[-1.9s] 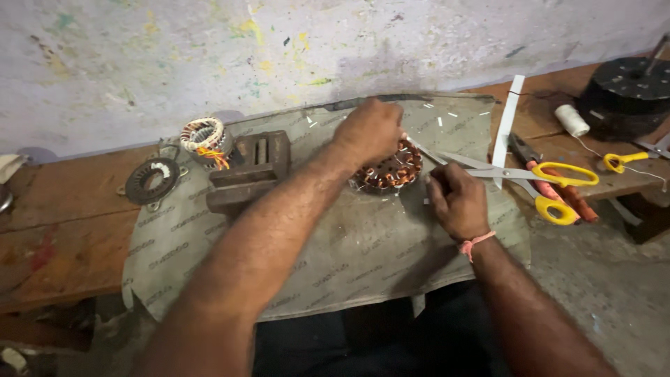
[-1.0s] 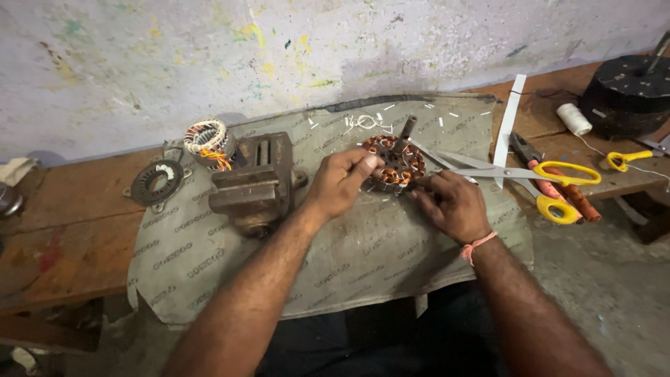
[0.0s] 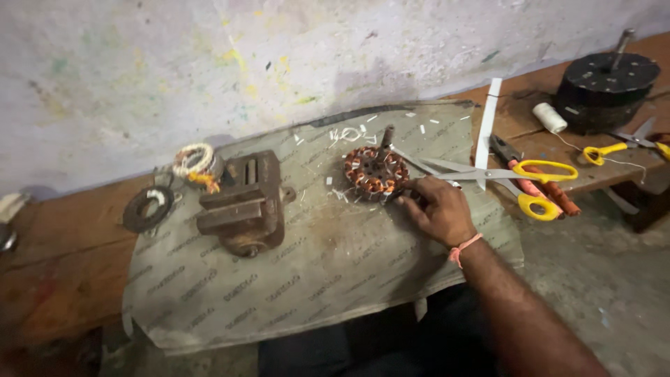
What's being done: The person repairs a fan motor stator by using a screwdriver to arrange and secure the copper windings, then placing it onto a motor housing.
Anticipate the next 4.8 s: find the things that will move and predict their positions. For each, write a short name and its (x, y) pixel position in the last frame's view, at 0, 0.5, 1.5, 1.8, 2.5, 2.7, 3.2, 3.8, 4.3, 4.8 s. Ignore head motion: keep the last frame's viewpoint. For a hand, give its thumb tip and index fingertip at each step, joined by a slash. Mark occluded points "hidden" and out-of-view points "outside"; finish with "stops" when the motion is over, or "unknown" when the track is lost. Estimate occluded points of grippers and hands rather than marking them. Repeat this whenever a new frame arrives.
copper-wound fan stator with shaft: (375, 174) (375, 174) (428, 105) (359, 146) stops
left hand: (174, 163)/(170, 168) (152, 159)/(148, 162) (321, 186)/(326, 194) (323, 166)/(330, 174) (316, 187)/(318, 181) (313, 252)/(310, 241) (293, 164)/(314, 175) (351, 157)/(352, 152) (355, 152)/(368, 145) (345, 152)/(355, 147)
right hand: (399, 201)/(402, 187) (410, 204)/(413, 189) (442, 21)/(456, 35) (339, 94)/(364, 99) (357, 76)/(358, 56) (488, 86)/(476, 90) (405, 185)/(414, 182) (409, 184)/(415, 183) (411, 188)/(417, 185) (378, 148)/(381, 140)

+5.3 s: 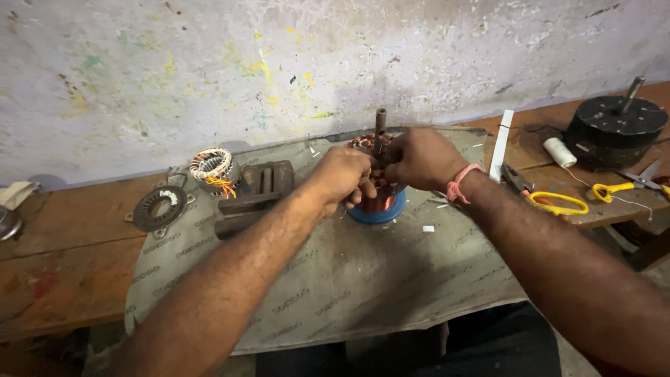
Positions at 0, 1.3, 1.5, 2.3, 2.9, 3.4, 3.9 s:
left hand: (367, 164)/(371, 175) (391, 170)/(380, 167) (389, 166)/(383, 170) (388, 155)/(382, 170) (385, 167)/(385, 172) (390, 171)/(390, 175) (381, 164)/(380, 165)
right hand: (390, 173)/(390, 162) (438, 141)/(433, 141) (433, 155)/(431, 151) (412, 174)/(411, 171) (418, 178)/(417, 175) (413, 182)/(412, 179) (396, 184)/(399, 179)

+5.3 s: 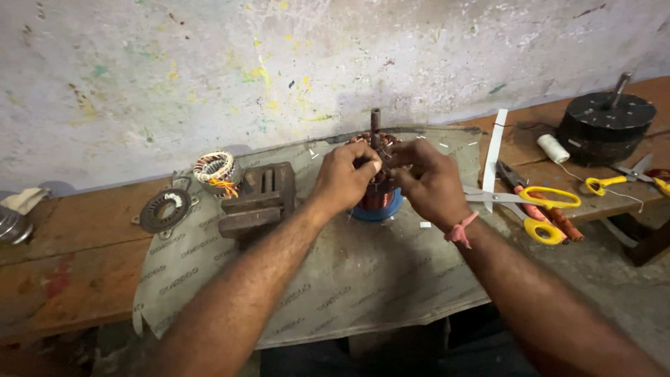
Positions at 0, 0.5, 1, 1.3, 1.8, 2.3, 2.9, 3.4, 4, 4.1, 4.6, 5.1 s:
left hand: (376, 164)/(376, 163) (375, 165)/(374, 165) (373, 166)/(372, 164) (373, 165)/(372, 164) (377, 178)/(376, 165) (381, 173)/(377, 170) (376, 176)/(373, 164) (378, 178)/(377, 167) (379, 179)/(377, 168) (381, 179)/(379, 165) stops
right hand: (397, 170)/(398, 152) (395, 163)/(400, 154) (384, 168)/(388, 160) (386, 167)/(390, 159) (391, 160)/(399, 150) (395, 161)/(401, 150) (391, 168)/(396, 148) (395, 167)/(398, 152) (394, 166)/(398, 152) (394, 164)/(398, 151) (382, 168)/(387, 153) (397, 166)/(401, 152)

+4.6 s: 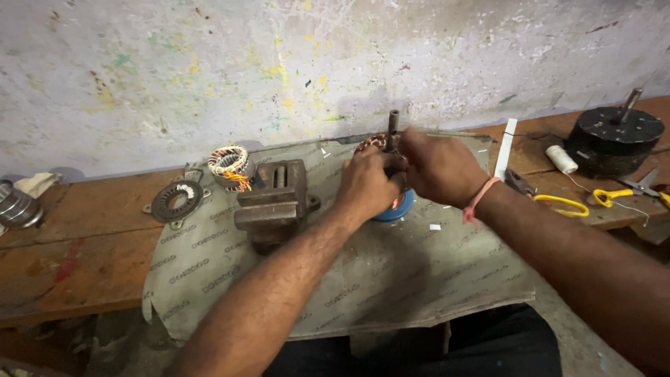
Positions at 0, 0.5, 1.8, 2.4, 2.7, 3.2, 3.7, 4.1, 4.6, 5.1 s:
left hand: (405, 178)/(405, 165) (403, 179)/(400, 168) (403, 181)/(406, 162) (403, 181)/(406, 175) (396, 189)/(396, 185) (399, 182)/(397, 184) (402, 195)/(400, 195) (395, 168)/(395, 171) (402, 197)/(406, 191) (384, 165)/(386, 168)
right hand: (400, 167)/(407, 153) (415, 167)/(419, 153) (424, 178)/(428, 169) (425, 187)/(434, 182) (426, 192)/(436, 187) (430, 176)/(438, 172) (426, 174)/(428, 175) (428, 172)/(429, 169) (424, 163)/(420, 164) (404, 191)/(402, 186)

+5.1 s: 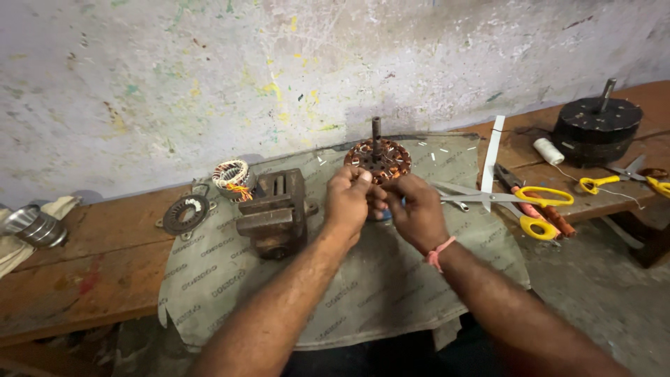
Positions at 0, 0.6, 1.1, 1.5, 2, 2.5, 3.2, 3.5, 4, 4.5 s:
left hand: (369, 172)/(371, 175) (374, 173)/(376, 178) (390, 202)/(392, 195) (366, 161)/(370, 165) (393, 198)/(395, 189) (376, 146)/(375, 153) (395, 179)/(393, 174) (374, 142)/(371, 144) (371, 142)/(371, 149) (392, 173)/(389, 172)
right hand: (389, 196)/(387, 191) (395, 183)/(397, 175) (398, 160)/(398, 162) (380, 195)/(380, 185) (393, 159)/(395, 158) (376, 187)/(384, 180) (389, 143)/(395, 150) (402, 159)/(407, 156) (373, 180)/(377, 172) (389, 143)/(395, 152)

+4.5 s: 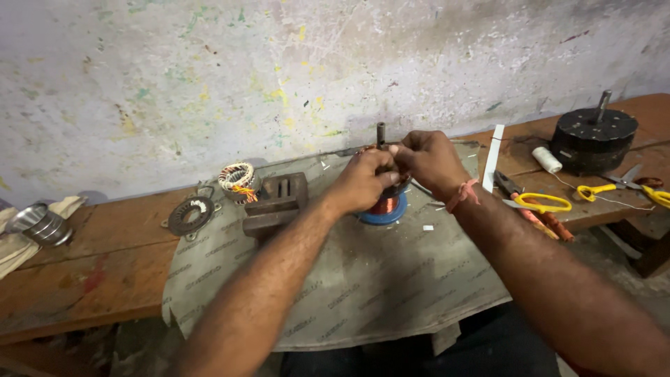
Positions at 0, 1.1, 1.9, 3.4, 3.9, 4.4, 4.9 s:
left hand: (396, 176)/(393, 175) (371, 184)/(376, 169) (395, 194)/(388, 177) (403, 188)/(401, 183) (400, 183)/(399, 182) (412, 190)/(411, 186) (415, 201)/(418, 190)
right hand: (394, 147)/(399, 156) (386, 175)/(384, 165) (412, 210)/(412, 209) (426, 195)/(426, 192) (435, 191)/(429, 188) (433, 191)/(428, 194) (438, 192)/(428, 198)

